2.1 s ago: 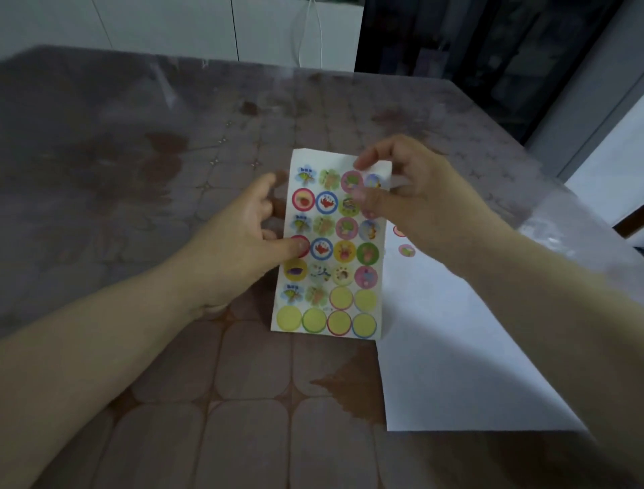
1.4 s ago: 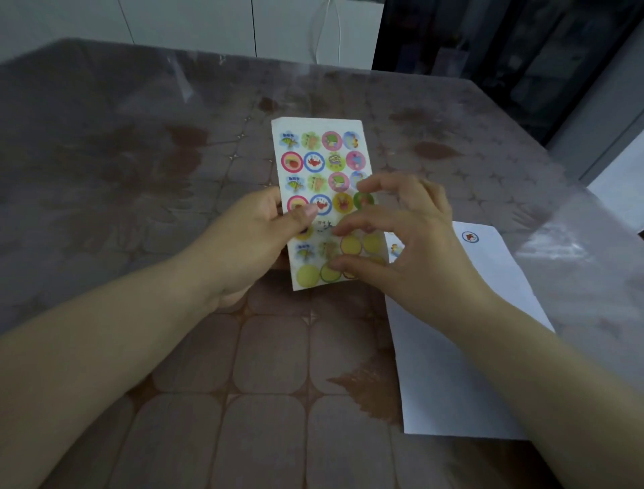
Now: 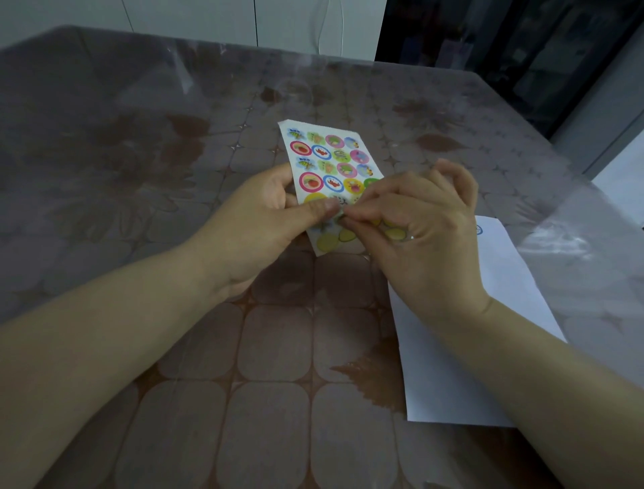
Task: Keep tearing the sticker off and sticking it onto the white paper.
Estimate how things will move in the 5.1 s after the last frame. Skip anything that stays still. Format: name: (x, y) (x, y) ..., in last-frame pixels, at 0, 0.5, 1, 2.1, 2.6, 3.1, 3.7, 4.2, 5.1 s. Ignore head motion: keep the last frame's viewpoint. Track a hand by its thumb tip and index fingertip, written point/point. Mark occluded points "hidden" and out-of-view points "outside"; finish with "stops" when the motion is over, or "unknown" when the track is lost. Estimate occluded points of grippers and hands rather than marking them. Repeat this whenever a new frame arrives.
sticker sheet: (342, 186) (334, 180) (336, 191) (341, 206) (343, 196) (344, 199) (345, 199) (342, 194) (338, 193)
green flower-shaped sticker: hidden (339, 216) (340, 228) (355, 207) (462, 240) (456, 245) (453, 243) hidden hidden
blue flower-shaped sticker: hidden (316, 225) (316, 236) (318, 247) (317, 239) (316, 242) (317, 243) (314, 238) (326, 223)
yellow sticker with purple picture: (314, 199) (307, 194) (311, 205) (315, 218) (313, 212) (314, 214) (314, 213) (311, 208) (322, 204)
pale blue cartoon sticker: hidden (336, 196) (338, 208) (338, 223) (338, 214) (339, 218) (338, 219) (338, 212) hidden
pink round sticker: hidden hidden hidden (373, 226) (377, 215) (378, 220) (378, 221) (375, 213) hidden
green round sticker: (371, 182) (364, 173) (363, 188) hidden (373, 197) (374, 201) (375, 202) (372, 195) hidden
left hand: (344, 205)/(349, 175) (331, 199)/(341, 172) (335, 211)/(341, 183) (338, 229)/(340, 194) (340, 222)/(335, 177) (339, 227)/(333, 180) (340, 226)/(333, 178) (339, 217)/(335, 175) (328, 203)/(330, 189)
right hand: (345, 206)/(345, 209) (343, 205)/(348, 190) (341, 224)/(340, 219) (361, 202)/(364, 199) (451, 235)/(456, 235) (449, 235)/(447, 235) (441, 227)/(468, 221) (409, 220)/(409, 212) (331, 215)/(325, 195)

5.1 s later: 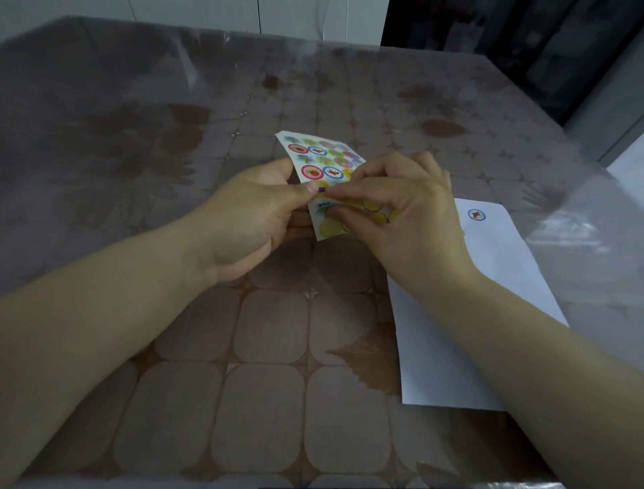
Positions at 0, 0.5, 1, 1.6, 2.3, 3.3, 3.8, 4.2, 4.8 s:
sticker sheet: (336, 177) (344, 172) (350, 171) (353, 177) (341, 194) (352, 210) (358, 202) (357, 203) (358, 197)
blue flower-shaped sticker: (324, 209) (325, 216) (334, 225) (342, 216) (361, 196) (345, 196) (490, 235) (486, 233) (483, 231)
yellow sticker with purple picture: (320, 189) (323, 193) (328, 201) (330, 203) (319, 190) (324, 195) (327, 197) (324, 197) (324, 192)
green round sticker: hidden hidden hidden (380, 175) hidden hidden (385, 217) (384, 219) (385, 213)
left hand: (325, 187)/(329, 174) (326, 193)/(346, 155) (336, 203)/(353, 153) (336, 248)/(352, 155) (327, 211)/(345, 148) (346, 202)/(348, 197) (335, 210)/(335, 140) (332, 210)/(332, 145) (333, 206)/(331, 136)
right hand: (328, 199)/(322, 180) (327, 214)/(321, 205) (332, 229)/(337, 205) (340, 211)/(346, 214) (366, 192)/(364, 199) (351, 191)/(356, 201) (477, 232)/(488, 243) (473, 228)/(481, 234) (471, 233)/(532, 236)

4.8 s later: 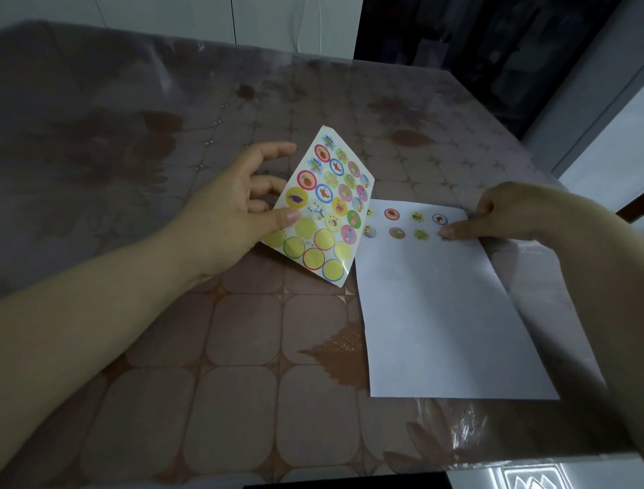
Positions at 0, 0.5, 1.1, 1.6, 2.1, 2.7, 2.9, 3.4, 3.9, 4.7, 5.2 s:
sticker sheet: (328, 203) (326, 192) (350, 233) (311, 189) (306, 205) (290, 225) (287, 226) (294, 223) (293, 225) (290, 231) (291, 231)
yellow sticker with purple picture: (296, 199) (298, 189) (324, 198) (344, 159) (342, 176) (323, 193) (319, 194) (328, 192) (324, 196) (380, 248) (374, 251)
pale blue cartoon sticker: (316, 211) (321, 216) (327, 223) (321, 160) (319, 176) (299, 196) (302, 195) (309, 193) (308, 196) (304, 205) (303, 205)
pale yellow cartoon sticker: (333, 222) (331, 232) (328, 246) (298, 160) (297, 176) (278, 200) hidden hidden hidden hidden hidden
pink round sticker: (348, 234) (340, 249) (329, 268) (274, 161) (264, 172) (250, 187) (245, 192) (255, 191) (253, 193) (254, 200) (254, 201)
green round sticker: (353, 218) (353, 238) (352, 266) (280, 189) (270, 199) (253, 224) (252, 228) (262, 226) (261, 228) (258, 232) (259, 233)
left hand: (304, 212)/(301, 146) (307, 205)/(298, 139) (303, 189)/(276, 113) (291, 182)/(310, 175) (292, 173)/(305, 181) (296, 184)/(308, 180) (306, 196)/(309, 185) (311, 196)/(316, 175) (307, 192)/(313, 170) (304, 197)/(310, 181) (304, 197)/(310, 181)
right hand: (435, 235)/(489, 237) (308, 200)/(313, 176) (338, 176)/(331, 181) (341, 179)/(359, 163) (336, 184)/(336, 160) (323, 197)/(324, 172) (321, 198)/(322, 178) (326, 195)/(329, 163) (324, 198)/(327, 179) (371, 235)/(373, 242) (367, 243)/(368, 241)

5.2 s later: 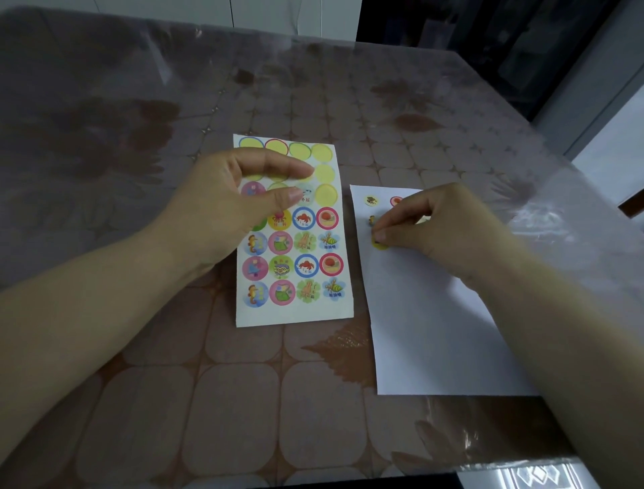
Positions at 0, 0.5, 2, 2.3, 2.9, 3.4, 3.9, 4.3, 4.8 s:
sticker sheet: (292, 222) (307, 221) (303, 225) (302, 225) (300, 236) (305, 233) (312, 238) (312, 234) (317, 239)
pale blue cartoon sticker: (305, 194) (315, 193) (309, 194) (309, 193) (411, 202) (412, 243) (406, 241) hidden hidden
pale yellow cartoon sticker: hidden (290, 193) (284, 197) (281, 195) (286, 204) (296, 200) (300, 212) (300, 208) (305, 209)
pink round sticker: (253, 190) (268, 191) hidden hidden (264, 200) (268, 198) (276, 204) (278, 201) (287, 209)
green round sticker: (259, 224) (271, 222) (265, 223) (264, 222) (266, 236) (268, 230) (276, 236) (276, 230) (284, 231)
left hand: (306, 186)/(312, 168) (297, 195)/(322, 140) (303, 176)/(306, 120) (302, 174)/(299, 119) (311, 219)/(307, 130) (310, 217)/(311, 144) (302, 220)/(312, 133) (298, 213)/(308, 129) (296, 185)/(311, 126)
right hand: (373, 233)/(374, 231) (366, 213)/(393, 215) (312, 184)/(307, 174) (310, 191)/(310, 185) (409, 192)/(410, 199) (406, 227)/(406, 234) (397, 237)/(430, 213) (322, 224)/(326, 206) (307, 198)/(306, 179)

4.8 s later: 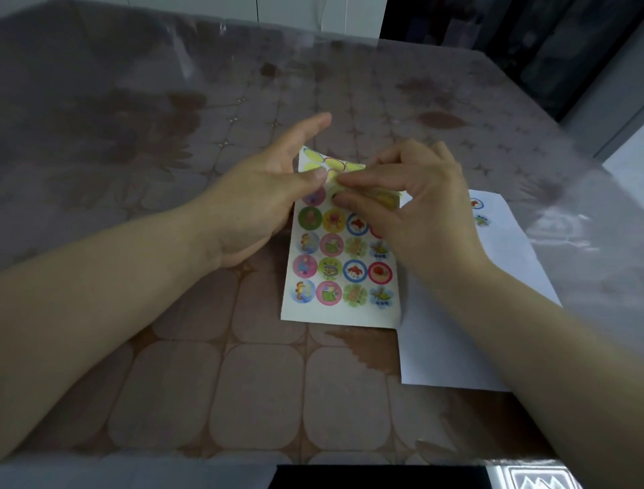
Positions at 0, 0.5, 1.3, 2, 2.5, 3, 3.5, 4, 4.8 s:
sticker sheet: (342, 228) (345, 227) (332, 227) (336, 213) (338, 222) (344, 227) (343, 227) (350, 231) (348, 214)
pale yellow cartoon sticker: (336, 195) (336, 195) (465, 242) stops
pink round sticker: (314, 197) (315, 197) (309, 189) (305, 182) (314, 181) (318, 183) (317, 185) (327, 189) (501, 239)
green round sticker: (310, 219) (310, 218) (298, 214) (298, 202) (311, 207) (316, 209) (315, 210) (318, 214) (312, 201)
left hand: (324, 174)/(343, 114) (326, 174)/(348, 113) (323, 170)/(332, 103) (314, 155)/(320, 100) (306, 166)/(330, 98) (304, 171)/(338, 91) (312, 167)/(348, 85) (311, 180)/(354, 131) (307, 164)/(330, 113)
right hand: (336, 186)/(335, 167) (338, 190)/(336, 182) (455, 234)/(459, 236) (466, 175)/(455, 173) (309, 180)/(318, 157) (315, 175)/(314, 165) (311, 182)/(318, 176) (317, 189)/(330, 189) (488, 231)/(487, 232)

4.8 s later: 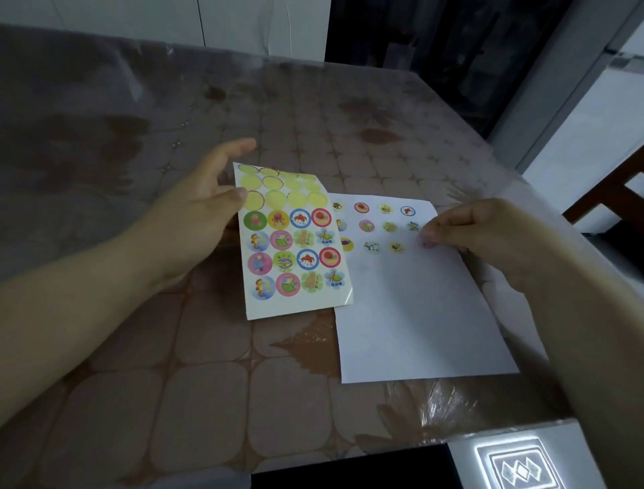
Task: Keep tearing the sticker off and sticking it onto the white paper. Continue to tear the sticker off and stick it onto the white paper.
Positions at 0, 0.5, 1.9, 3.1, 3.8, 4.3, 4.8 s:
sticker sheet: (290, 229) (299, 233) (294, 231) (288, 220) (271, 209) (288, 215) (294, 223)
pink round sticker: (428, 241) (421, 245) (413, 245) stops
green round sticker: (255, 220) (263, 226) (267, 218) (345, 207) (348, 268) (347, 269) hidden
left hand: (246, 185)/(263, 137) (254, 188)/(268, 139) (266, 197)/(282, 130) (247, 200)/(260, 137) (230, 185)/(238, 131) (246, 187)/(255, 133) (284, 191)/(270, 124)
right hand: (417, 235)/(416, 236) (410, 244)/(437, 216) (272, 207)/(269, 197) (345, 203)/(348, 212) (347, 260)/(345, 268) (316, 198)/(333, 193) (282, 201)/(283, 179)

